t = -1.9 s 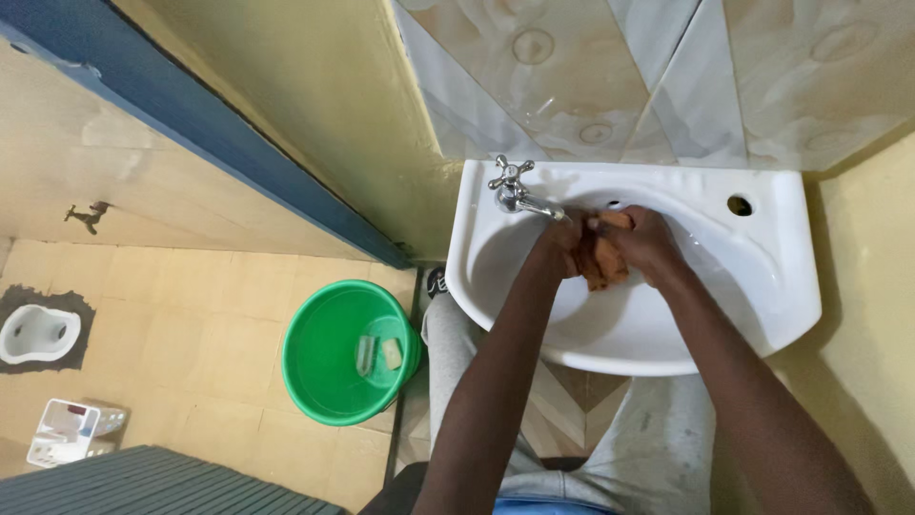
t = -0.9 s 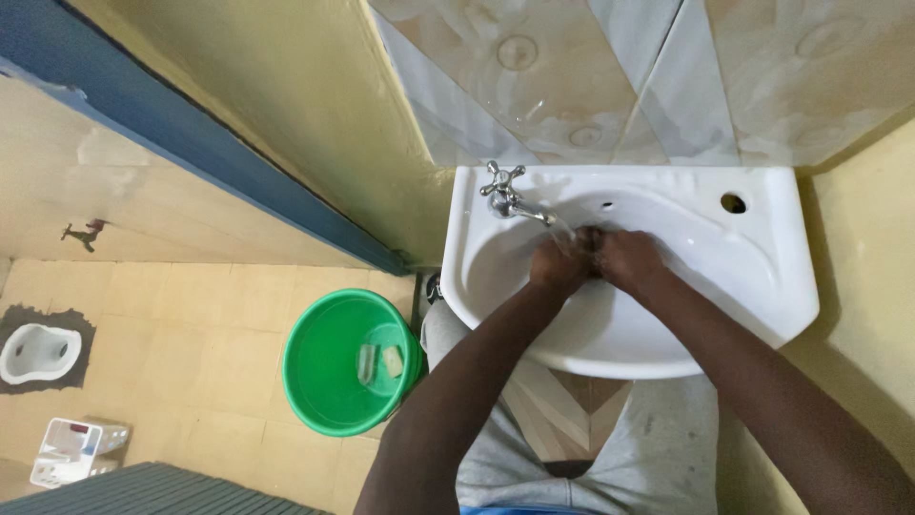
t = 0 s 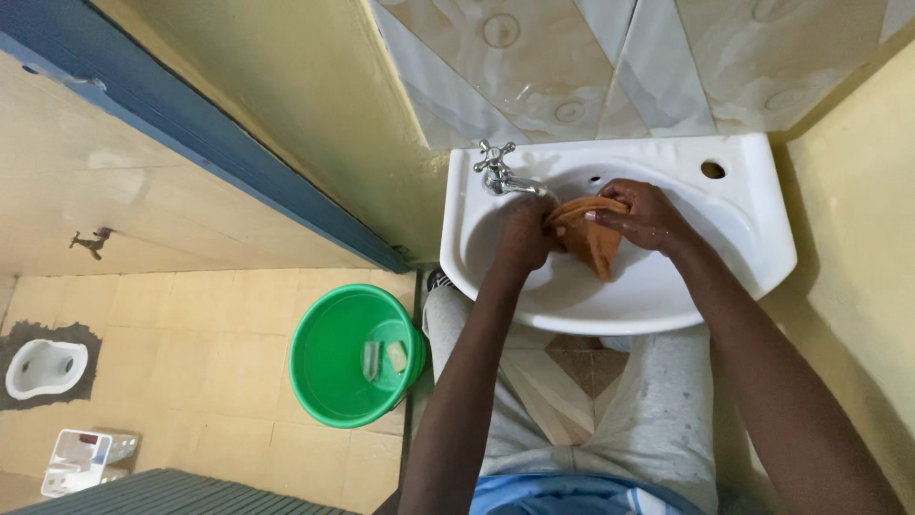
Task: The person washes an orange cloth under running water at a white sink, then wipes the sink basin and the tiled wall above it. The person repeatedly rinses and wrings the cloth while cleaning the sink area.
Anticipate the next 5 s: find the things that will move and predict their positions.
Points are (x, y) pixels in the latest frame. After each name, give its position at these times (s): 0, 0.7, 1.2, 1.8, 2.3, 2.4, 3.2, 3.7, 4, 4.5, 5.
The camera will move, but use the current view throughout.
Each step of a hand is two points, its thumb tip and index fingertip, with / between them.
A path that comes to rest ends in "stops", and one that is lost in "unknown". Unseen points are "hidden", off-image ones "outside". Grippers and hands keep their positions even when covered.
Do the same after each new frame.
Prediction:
orange cloth: (588, 232) (575, 222) (566, 236) (565, 236) (565, 227) (568, 227) (567, 230) (576, 207) (611, 266) (548, 242) (571, 221)
left hand: (563, 238)/(555, 216) (542, 222)/(536, 205) (536, 228)/(534, 214) (539, 225)/(524, 209) (543, 218)/(531, 211) (544, 216)/(532, 212) (551, 208)/(549, 206) (548, 212)/(546, 203) (568, 250)/(598, 221) (574, 255)/(566, 248) (547, 223)/(547, 203)
right hand: (594, 220)/(599, 207) (597, 207)/(607, 193) (583, 228)/(591, 211) (595, 238)/(588, 223) (580, 230)/(580, 207) (586, 223)/(584, 204) (559, 257)/(566, 211) (578, 227)/(574, 231) (571, 260)/(578, 264) (564, 227)/(553, 217) (578, 252)/(572, 228)

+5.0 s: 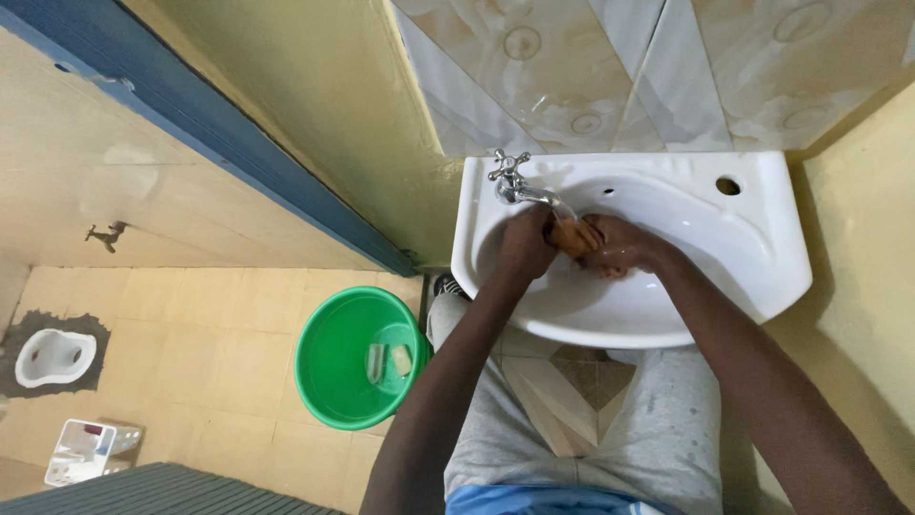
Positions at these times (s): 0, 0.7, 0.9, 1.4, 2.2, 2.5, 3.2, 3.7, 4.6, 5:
orange cloth: (576, 237) (583, 240) (588, 242) (576, 249) (578, 246) (574, 242) (548, 225) (548, 224) (630, 275) (605, 269)
left hand: (552, 238)/(553, 219) (555, 246)/(560, 242) (564, 239)/(565, 229) (555, 239)/(541, 224) (552, 234)/(556, 217) (553, 228)/(552, 220) (521, 183)/(490, 167) (489, 174)/(487, 175) (604, 276)/(614, 211) (577, 292)/(575, 271)
right hand: (581, 269)/(577, 244) (583, 252)/(572, 215) (590, 249)/(569, 214) (583, 251)/(571, 234) (576, 253)/(563, 216) (566, 246)/(555, 213) (549, 235)/(555, 197) (550, 231)/(552, 199) (605, 228)/(599, 254) (585, 285)/(569, 253)

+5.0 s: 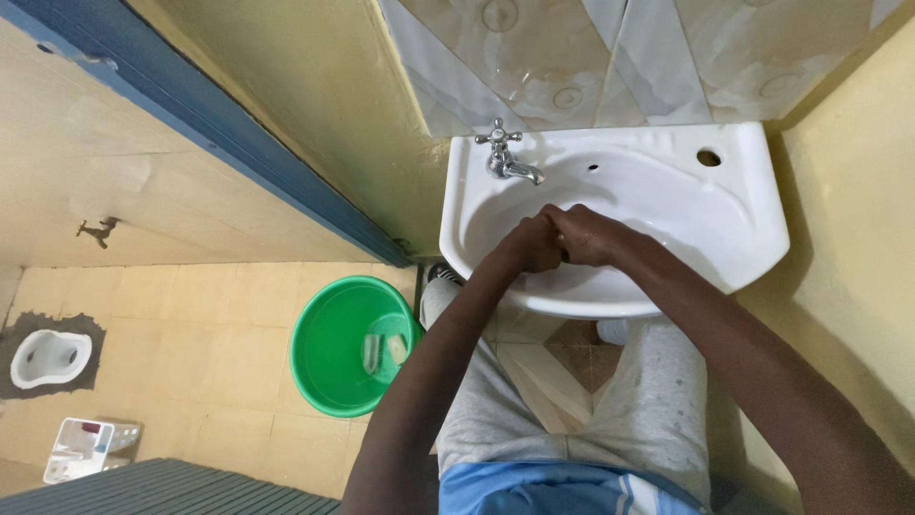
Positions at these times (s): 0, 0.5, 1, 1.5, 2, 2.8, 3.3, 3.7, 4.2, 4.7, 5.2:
orange cloth: (582, 236) (556, 232) (596, 242) (598, 254) (582, 241) (557, 223) (591, 223) (576, 233) (570, 232) (565, 231) (559, 230)
left hand: (558, 263)/(556, 243) (568, 237)/(563, 237) (569, 240)/(597, 186) (572, 221)/(575, 200) (559, 251)/(555, 245) (563, 249)/(563, 240) (557, 244)/(578, 177) (565, 224)/(562, 211) (567, 243)/(557, 234) (565, 256)/(558, 248) (573, 257)/(562, 255)
right hand: (565, 255)/(549, 224) (568, 239)/(539, 210) (568, 214)/(576, 238) (559, 256)/(565, 250) (566, 237)/(542, 202) (561, 233)/(528, 200) (578, 212)/(581, 219) (566, 262)/(562, 244) (565, 231)/(561, 222) (553, 225)/(541, 207) (560, 218)/(550, 204)

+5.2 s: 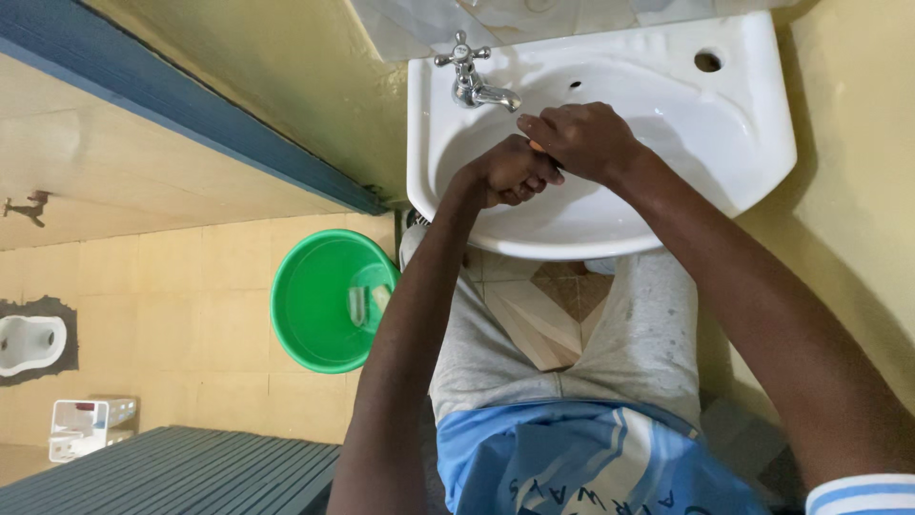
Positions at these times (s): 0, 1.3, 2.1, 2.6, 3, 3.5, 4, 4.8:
orange cloth: (539, 147) (554, 117) (573, 99) (608, 108) (618, 80) (593, 94) (588, 101) (592, 103)
left hand: (556, 178)/(544, 176) (561, 119)/(543, 134) (565, 126)/(568, 97) (566, 136)/(570, 95) (521, 83)/(507, 67) (480, 87)/(450, 28) (468, 87)/(435, 66) (566, 118)/(533, 91)
right hand: (539, 133)/(527, 118) (552, 142)/(558, 85) (602, 74)/(600, 73) (694, 40)/(679, 28) (763, 30)/(758, 11) (732, 41)/(701, 34) (730, 22)/(728, 43) (593, 110)/(595, 68)

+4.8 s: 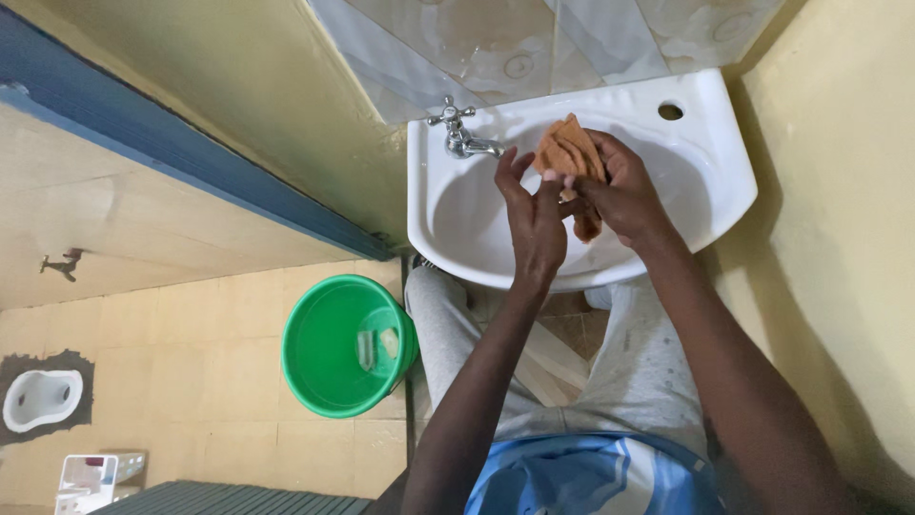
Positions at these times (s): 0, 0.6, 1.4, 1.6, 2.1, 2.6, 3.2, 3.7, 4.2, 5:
orange cloth: (570, 164) (542, 169) (592, 180) (591, 164) (582, 178) (549, 144) outside outside (425, 72) (419, 82)
left hand: (548, 178)/(518, 156) (512, 176)/(536, 154) (538, 160)/(557, 151) (554, 169)/(537, 151) (542, 145)/(537, 139) (520, 168)/(542, 155) outside outside (433, 31)/(396, 73) (427, 55)/(408, 83)
right hand: (571, 170)/(570, 135) (572, 207)/(560, 170) (634, 131)/(613, 120) (632, 137)/(609, 125) (623, 126)/(590, 146) (538, 202)/(532, 186) (660, 80)/(673, 74) (675, 81)/(708, 44) (674, 93)/(715, 54) (684, 100)/(718, 51)

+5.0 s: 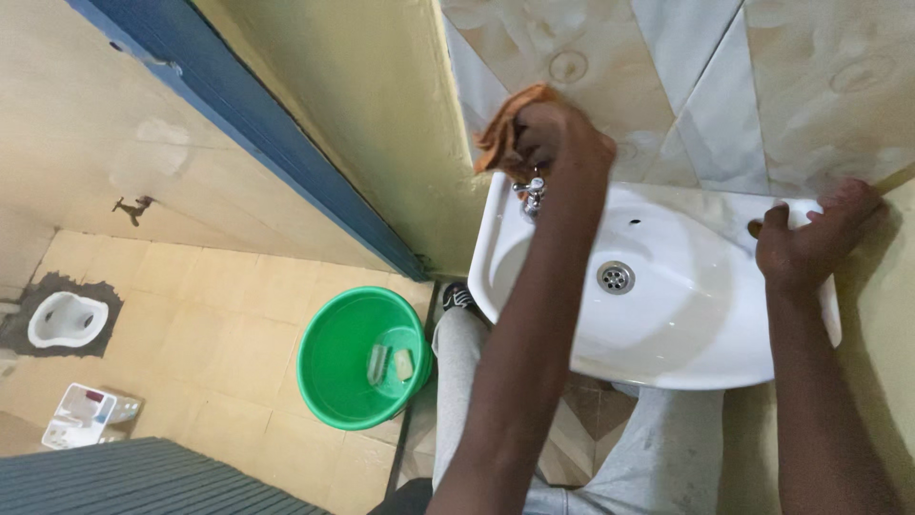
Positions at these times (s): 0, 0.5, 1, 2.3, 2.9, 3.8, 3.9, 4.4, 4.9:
orange cloth: (518, 129) (563, 138) (839, 153) (495, 50) (547, 140) (557, 43) (665, 46) outside (660, 42)
left hand: (534, 106)/(507, 127) (600, 119)/(569, 134) (753, 151)/(705, 174) (575, 72)/(513, 54) (580, 142)/(531, 172) (675, 24)/(559, 28) (723, 95)/(700, 27) (612, 50)/outside (673, 111)/(683, 60)
right hand: (785, 222)/(839, 185) (796, 212)/(855, 180) (876, 198)/(869, 186) (876, 206)/(860, 198) (859, 212)/(856, 207) (778, 214)/(798, 190) (746, 205)/(778, 176) (745, 193)/(791, 165) (724, 194)/(758, 170)

